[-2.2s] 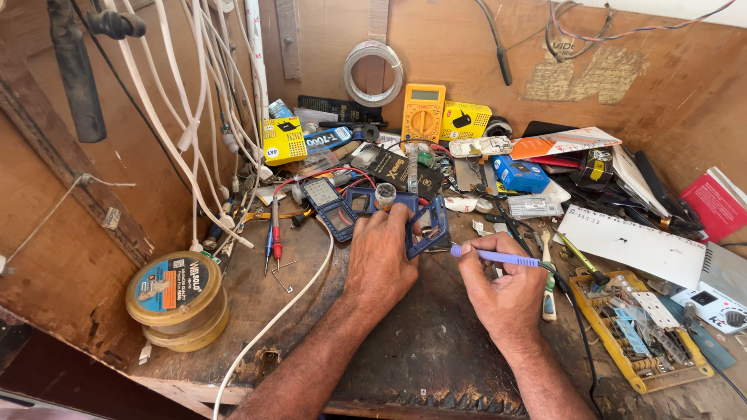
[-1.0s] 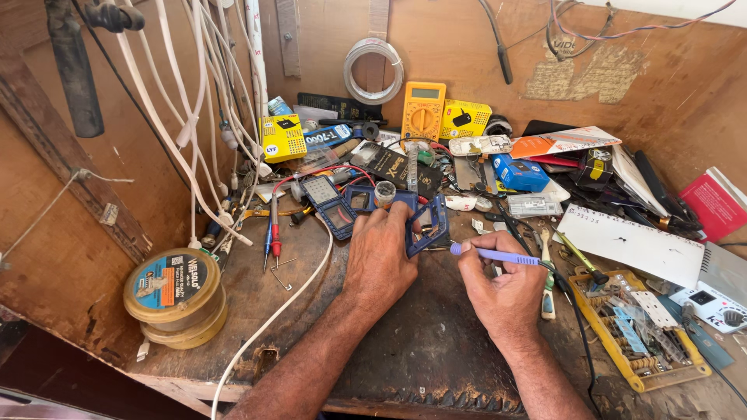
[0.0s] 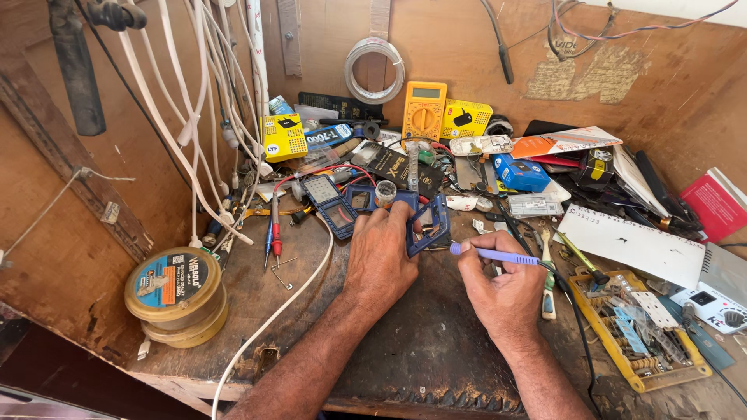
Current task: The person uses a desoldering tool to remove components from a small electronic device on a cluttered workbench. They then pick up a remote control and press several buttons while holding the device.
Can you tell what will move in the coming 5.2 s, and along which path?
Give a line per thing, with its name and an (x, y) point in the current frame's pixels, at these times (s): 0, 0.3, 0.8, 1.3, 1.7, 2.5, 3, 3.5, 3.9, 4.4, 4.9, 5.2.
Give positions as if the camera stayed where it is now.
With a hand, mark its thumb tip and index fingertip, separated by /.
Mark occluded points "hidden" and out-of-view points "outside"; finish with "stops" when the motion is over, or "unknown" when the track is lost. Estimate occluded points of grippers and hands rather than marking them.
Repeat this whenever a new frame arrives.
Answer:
purple soldering iron: (490, 254) (490, 253) (490, 254) (490, 252) (499, 251) (501, 250) (501, 251) (501, 251) (501, 248) (495, 248) (466, 234) (463, 234)
dark blue phone housing frame: (426, 225) (426, 224) (427, 224) (427, 223) (427, 223) (421, 217) (429, 223) (434, 226) (425, 221) (410, 213) stops
left hand: (411, 250)/(411, 220) (411, 248)/(411, 220) (412, 247)/(410, 219) (411, 246)/(411, 218) (410, 245)/(410, 218) (413, 243)/(408, 217) (410, 250)/(412, 214) (411, 249)/(415, 215) (409, 247)/(411, 214) (418, 236)/(402, 213) stops
right hand: (465, 248)/(467, 247) (465, 248)/(466, 247) (465, 247)/(468, 246) (467, 247)/(469, 246) (475, 243)/(479, 240) (477, 242)/(481, 241) (476, 242)/(480, 241) (477, 243)/(481, 240) (475, 236)/(480, 233) (476, 231)/(470, 217) (439, 240)/(443, 216) (433, 245)/(441, 219)

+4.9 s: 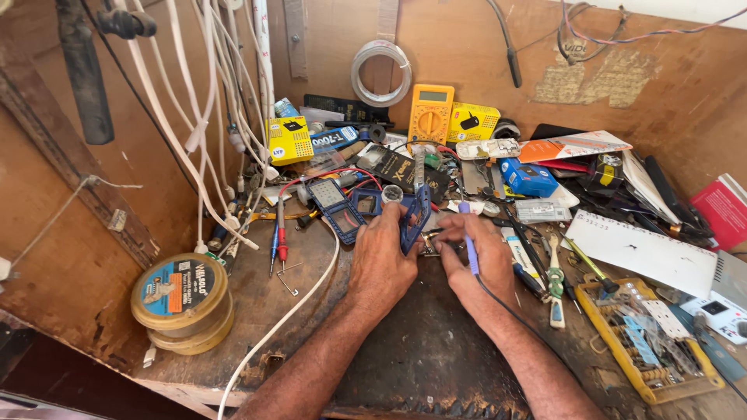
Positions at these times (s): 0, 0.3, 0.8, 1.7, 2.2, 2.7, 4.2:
right hand: (442, 245)/(446, 222) (435, 251)/(443, 225) (438, 248)/(444, 229) (447, 240)/(456, 225) (438, 239)/(453, 230) (439, 243)/(451, 234) (444, 244)/(454, 236)

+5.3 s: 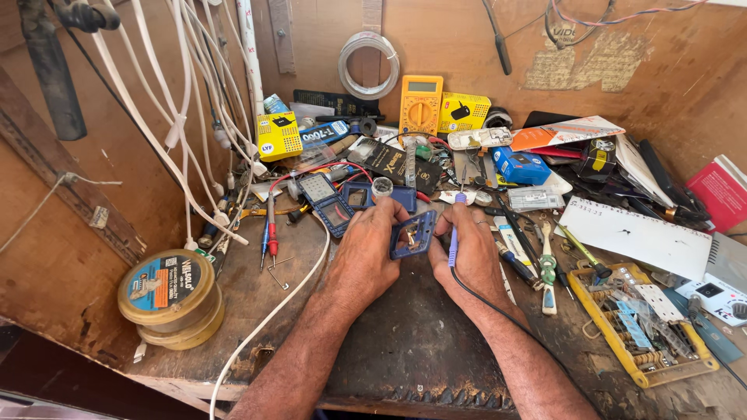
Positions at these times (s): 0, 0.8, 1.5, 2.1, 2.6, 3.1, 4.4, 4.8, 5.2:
purple soldering iron: (455, 231) (475, 227) (500, 230) (489, 248) (483, 255) stops
right hand: (433, 242)/(442, 226) (450, 217)/(462, 211) (490, 212)/(500, 203) (469, 245)/(466, 242) (460, 254)/(458, 250) stops

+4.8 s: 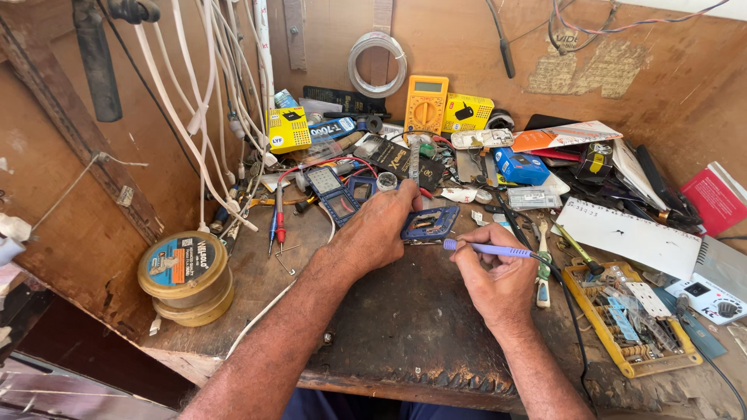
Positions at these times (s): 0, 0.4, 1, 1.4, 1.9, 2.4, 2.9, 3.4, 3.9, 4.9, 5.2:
purple soldering iron: (484, 249) (485, 249) (487, 249) (492, 246) (492, 245) (482, 243) (458, 243) (459, 243) (465, 242) (459, 228) (443, 226)
dark blue phone housing frame: (430, 223) (429, 223) (429, 223) (414, 215) (404, 214) (408, 217) (409, 221) (410, 222) (416, 226) (397, 209) (396, 208)
phone circuit board with small screen: (424, 239) (424, 239) (424, 239) (424, 239) (424, 239) (424, 239) (421, 235) (419, 237) (422, 238) (413, 232) (410, 231)
left hand: (400, 236)/(412, 205) (399, 234)/(412, 204) (399, 235)/(411, 206) (403, 232)/(401, 202) (409, 236)/(395, 204) (405, 236)/(394, 204) (404, 238)/(395, 204) (405, 239)/(398, 203) (404, 244)/(401, 204) (397, 222)/(388, 191) (396, 222)/(388, 191)
right hand: (461, 248)/(461, 246) (461, 247)/(462, 246) (465, 247)/(465, 244) (470, 242)/(470, 239) (470, 241)/(469, 237) (459, 227)/(451, 210) (443, 233)/(438, 225) (439, 235)/(437, 227) (440, 234)/(443, 223) (428, 234)/(437, 210) (418, 239)/(423, 210)

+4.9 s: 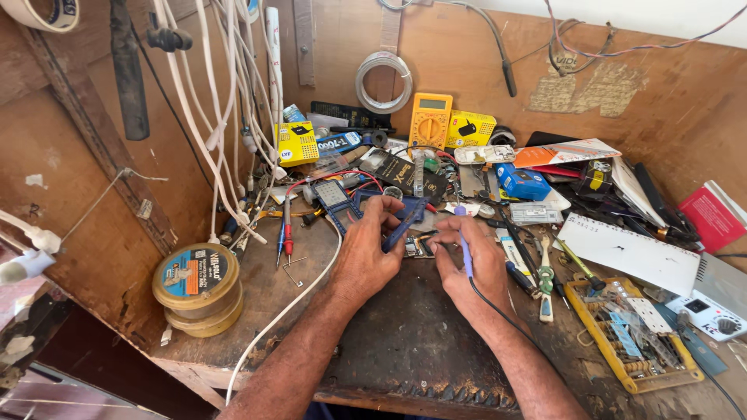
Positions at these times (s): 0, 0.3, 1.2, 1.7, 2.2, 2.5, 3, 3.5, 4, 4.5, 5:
purple soldering iron: (465, 243) (448, 240) (445, 241) (445, 241) (445, 241) (448, 241) (448, 240) (450, 241) (453, 241) (453, 241) (469, 240)
dark blue phone housing frame: (404, 224) (402, 222) (400, 213) (401, 206) (407, 222) (410, 221) stops
left hand: (403, 236)/(395, 206) (403, 236)/(395, 206) (398, 231)/(391, 207) (394, 237)/(389, 196) (402, 246)/(408, 203) (407, 252)/(416, 212) (409, 253)/(413, 214) (410, 252)/(403, 207) (406, 255)/(401, 217) (405, 257)/(403, 217) (401, 257)/(406, 214)
right hand: (434, 248)/(443, 225) (423, 253)/(429, 225) (425, 252)/(431, 233) (427, 252)/(432, 233) (429, 251)/(434, 234) (432, 250)/(437, 232) (428, 248)/(440, 234) (429, 248)/(439, 237) (430, 248)/(442, 235) (427, 246)/(443, 233) (444, 226)/(456, 227)

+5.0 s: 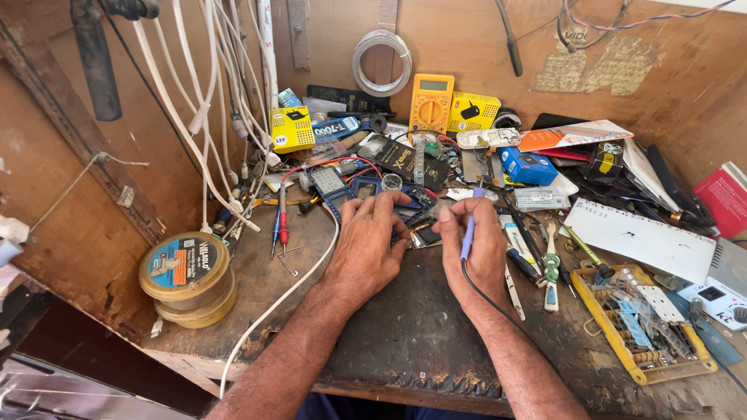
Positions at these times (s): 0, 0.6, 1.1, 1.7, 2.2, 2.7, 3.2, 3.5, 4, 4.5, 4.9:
purple soldering iron: (470, 225) (491, 236) (488, 228) (490, 251) (487, 252) stops
right hand: (444, 211)/(456, 212) (484, 205)/(469, 189) (462, 218)/(465, 203) (458, 245)/(461, 241) (456, 249)/(456, 244) stops

